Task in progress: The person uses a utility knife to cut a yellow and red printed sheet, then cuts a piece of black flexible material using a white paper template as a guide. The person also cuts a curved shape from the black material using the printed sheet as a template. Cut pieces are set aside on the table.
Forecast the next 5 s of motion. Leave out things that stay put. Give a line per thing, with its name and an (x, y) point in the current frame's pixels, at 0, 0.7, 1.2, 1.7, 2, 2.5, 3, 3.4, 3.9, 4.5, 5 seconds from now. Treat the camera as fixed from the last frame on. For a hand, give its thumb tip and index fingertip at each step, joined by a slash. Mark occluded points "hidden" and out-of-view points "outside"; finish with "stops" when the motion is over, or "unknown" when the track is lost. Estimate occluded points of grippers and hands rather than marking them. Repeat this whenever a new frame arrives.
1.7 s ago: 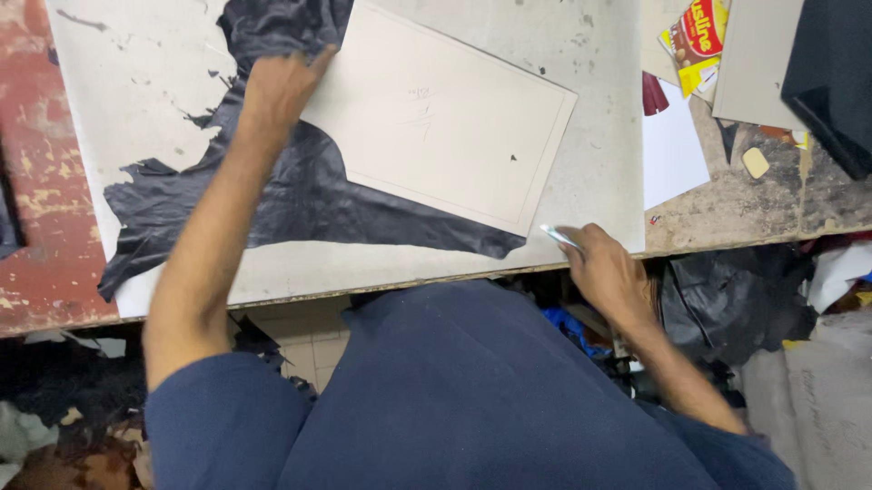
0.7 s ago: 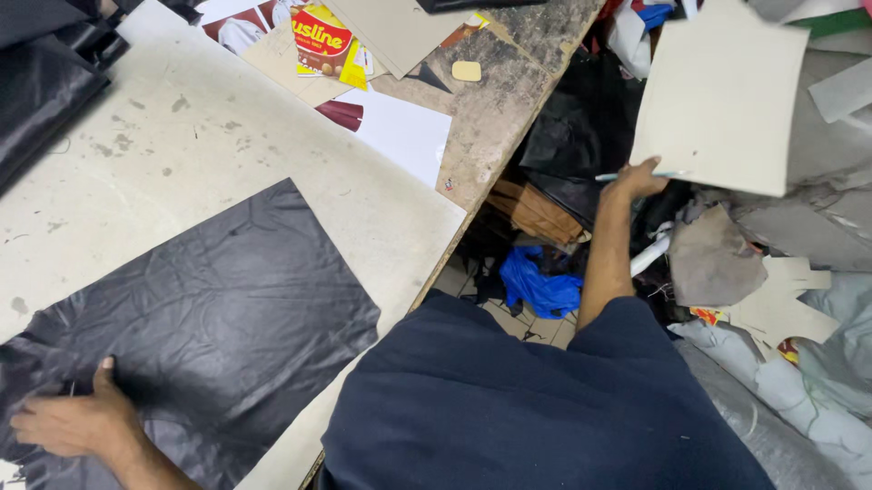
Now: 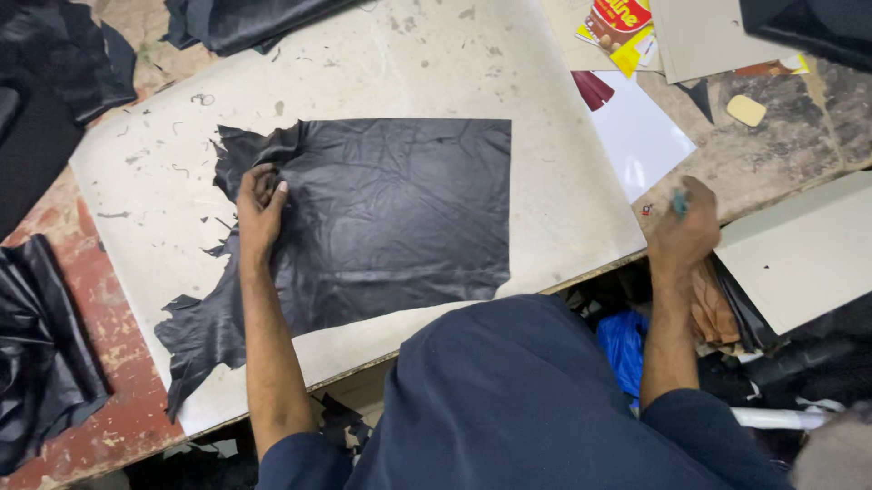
teal utility knife: (679, 204) (578, 157) (578, 157) (578, 157) (578, 157) (578, 157) (598, 96) (223, 142) (253, 106) (246, 86) (382, 133)
ragged black leather hide: (279, 279) (256, 274) (233, 277) (226, 280) (233, 275) (240, 263) (244, 281) (247, 276) (248, 277) (249, 271) (272, 261)
glossy black leather panel: (402, 197) (398, 188) (393, 183) (398, 195) (402, 193) (383, 189) (383, 189) (362, 202) (369, 194) (384, 184) (392, 187)
left hand: (285, 180)/(272, 165) (259, 153)/(235, 157) (250, 166)/(221, 160) (271, 133)/(253, 125) (258, 136)/(248, 131) (273, 137)/(224, 124) (260, 146)/(231, 144) (254, 135)/(236, 142) (254, 135)/(236, 142) (244, 133)/(226, 137) (259, 240)/(209, 233)
right hand: (682, 198)/(697, 179) (394, 267)/(366, 227) (393, 260)/(370, 222) (305, 170)/(300, 111) (311, 144)/(314, 128) (556, 128)/(555, 101) (616, 102)/(624, 94) (309, 132)/(295, 136) (310, 132)/(298, 139) (322, 114)/(299, 120) (415, 124)/(432, 106)

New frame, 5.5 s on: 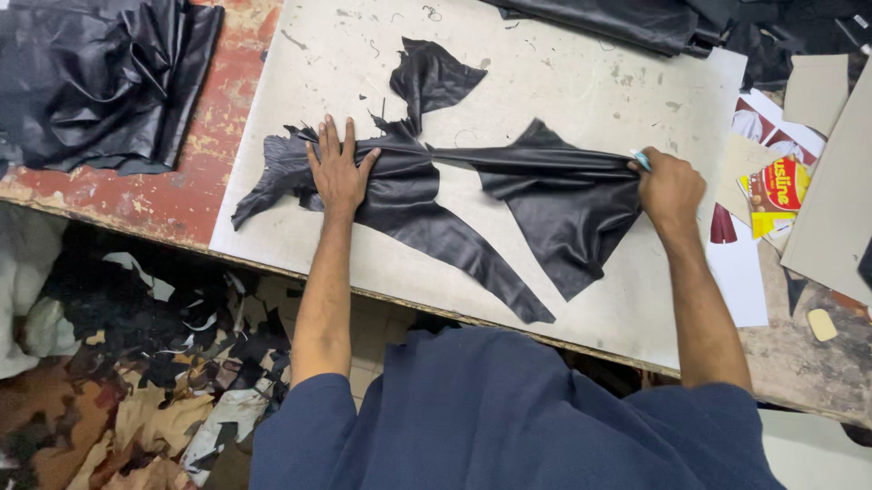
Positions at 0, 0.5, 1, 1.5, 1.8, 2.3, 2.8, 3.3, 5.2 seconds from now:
teal utility knife: (640, 161) (794, 216) (713, 349) outside (848, 206) (619, 201) (638, 256) (644, 251) (581, 276)
ragged black leather hide: (384, 191) (391, 187) (379, 174) stops
glossy black leather panel: (565, 204) (711, 219) (571, 328) (591, 248) (605, 238) (534, 191) (533, 179) (504, 187) hidden
matte dark gray leather panel: outside outside outside outside (856, 251) (600, 262) (617, 261) (585, 238) hidden
left hand: (383, 144)/(348, 108) (391, 141)/(362, 109) (540, 301)/(541, 293) (539, 194)/(543, 161) (544, 178)/(562, 137) (498, 179)/(500, 150) (571, 182)/(577, 168) (518, 168)/(501, 156) (401, 58)/(401, 51)
right hand: (635, 160)/(643, 160) (768, 209)/(783, 214) (659, 385)/(659, 346) outside (843, 248)/(853, 241) (596, 226)/(603, 209) (616, 269)/(634, 247) (619, 261)/(636, 241) (566, 301)/(580, 295)

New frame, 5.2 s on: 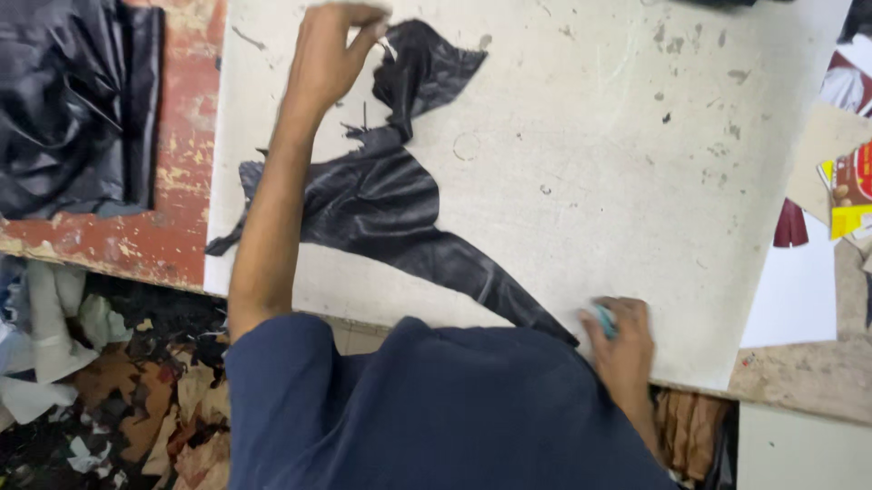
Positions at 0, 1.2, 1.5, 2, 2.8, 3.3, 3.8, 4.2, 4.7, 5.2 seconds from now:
teal utility knife: (604, 320) (717, 310) (720, 315) outside outside outside outside outside (813, 214) (611, 205)
ragged black leather hide: (375, 197) (448, 246) (469, 249) (438, 224) (438, 225) (441, 229) (453, 230) (463, 239) (471, 249) (463, 244)
curved yellow and red printed template: hidden hidden hidden hidden outside outside outside outside outside (835, 137)
left hand: (373, 62)/(373, 51) (573, 308)/(533, 243) (659, 353)/(661, 287) (358, 255)/(311, 249) (343, 261)/(303, 260) (346, 263)/(304, 261) (354, 260)/(310, 260) (345, 266)/(317, 274) (342, 266)/(321, 280) (346, 263)/(328, 270)
right hand: (589, 318)/(606, 309) (693, 317)/(705, 301) (712, 323)/(729, 298) (869, 307)/outside outside outside outside outside unknown

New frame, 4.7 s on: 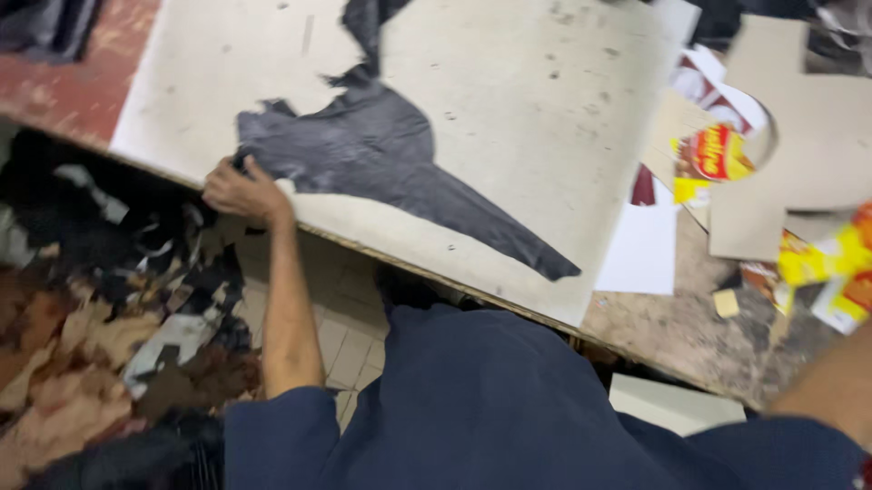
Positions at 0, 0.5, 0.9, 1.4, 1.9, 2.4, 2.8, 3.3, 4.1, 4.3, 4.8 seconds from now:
teal utility knife: (656, 180) (500, 144) (381, 116) (402, 123) (364, 202) (392, 192) (413, 166) (397, 169) (372, 184) (361, 185) (440, 172)
ragged black leather hide: (368, 150) (358, 144) (324, 157) (303, 156) (318, 118) (318, 118) (318, 118) (316, 122) (332, 122) (333, 123) (290, 134)
curved yellow and red printed template: (739, 168) (652, 83) (337, 125) (343, 122) (352, 170) (328, 172) (338, 169) (344, 174) (341, 174) (332, 175) (436, 126)
left hand: (246, 144)/(220, 152) (254, 152)/(234, 154) (258, 179)/(235, 163) (277, 179)/(247, 142) (261, 157)/(250, 133) (288, 182)/(275, 134) (298, 170)/(281, 128) (257, 128)/(237, 103) (250, 122)/(246, 114) (244, 124)/(241, 107) (232, 178)/(213, 154)

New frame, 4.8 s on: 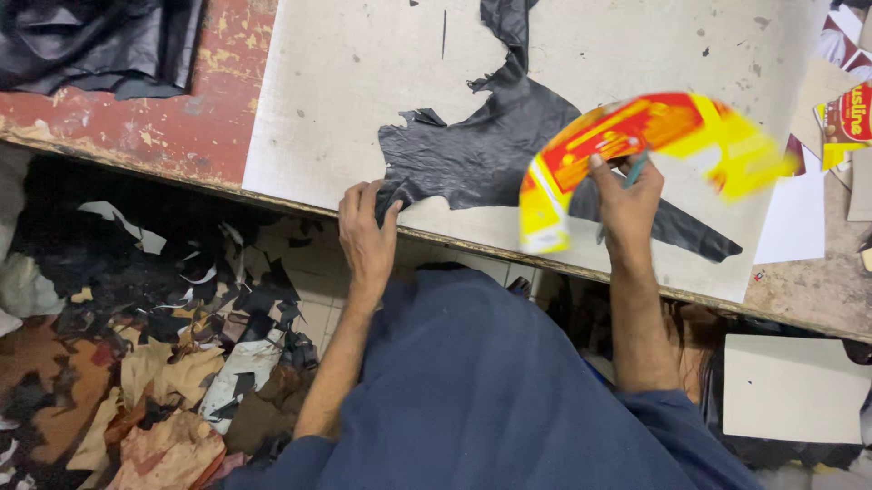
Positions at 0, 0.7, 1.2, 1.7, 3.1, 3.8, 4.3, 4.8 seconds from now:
teal utility knife: (635, 171) (572, 215) (577, 224) (551, 192) (511, 180) (583, 234) (580, 229) (589, 233)
ragged black leather hide: (484, 152) (513, 169) (513, 169) (506, 170) (540, 163) stops
curved yellow and red printed template: (640, 125) (519, 134) stops
left hand: (399, 204)/(381, 181) (446, 201)/(442, 173) (446, 205)/(435, 180) (401, 189)/(359, 159) (476, 195)/(472, 160) (538, 173)/(483, 139) (553, 177)/(502, 122) (561, 182)/(518, 122)
right hand: (593, 159)/(594, 161) (553, 202)/(554, 189) (564, 220)/(574, 200) (557, 200)/(554, 169) (507, 196)/(496, 151) (582, 239)/(578, 211) (582, 236)/(574, 205) (587, 238)/(582, 208)

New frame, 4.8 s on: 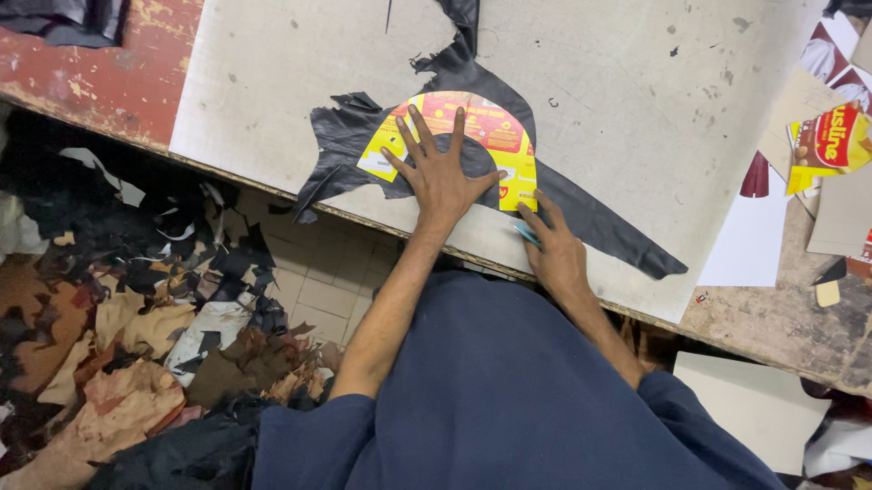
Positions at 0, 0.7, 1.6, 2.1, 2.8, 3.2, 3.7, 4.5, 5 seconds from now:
teal utility knife: (526, 233) (552, 233) (532, 224) (576, 224) (526, 217) (526, 221) (564, 181) (551, 155) (529, 174)
ragged black leather hide: (474, 157) (474, 157) (474, 157) (474, 157) (474, 157) (474, 157) (474, 157) (445, 159) (437, 159)
curved yellow and red printed template: (463, 118) (460, 117) (470, 120) (502, 194) (472, 185) (474, 181) (475, 148) (463, 113) (454, 113)
left hand: (504, 176)/(461, 108) (504, 175)/(461, 108) (403, 140)/(395, 99) (445, 115)/(457, 115) (449, 130)/(452, 96) (460, 165)/(455, 101) (383, 148)/(385, 125) (343, 175)/(348, 147) (320, 192)/(284, 189)
right hand: (524, 237)/(521, 206) (541, 231)/(549, 211) (527, 223)/(540, 192) (580, 208)/(567, 193) (533, 213)/(518, 189) (543, 220)/(524, 192) (550, 178)/(561, 150) (533, 156)/(528, 135) (511, 183)/(515, 142)

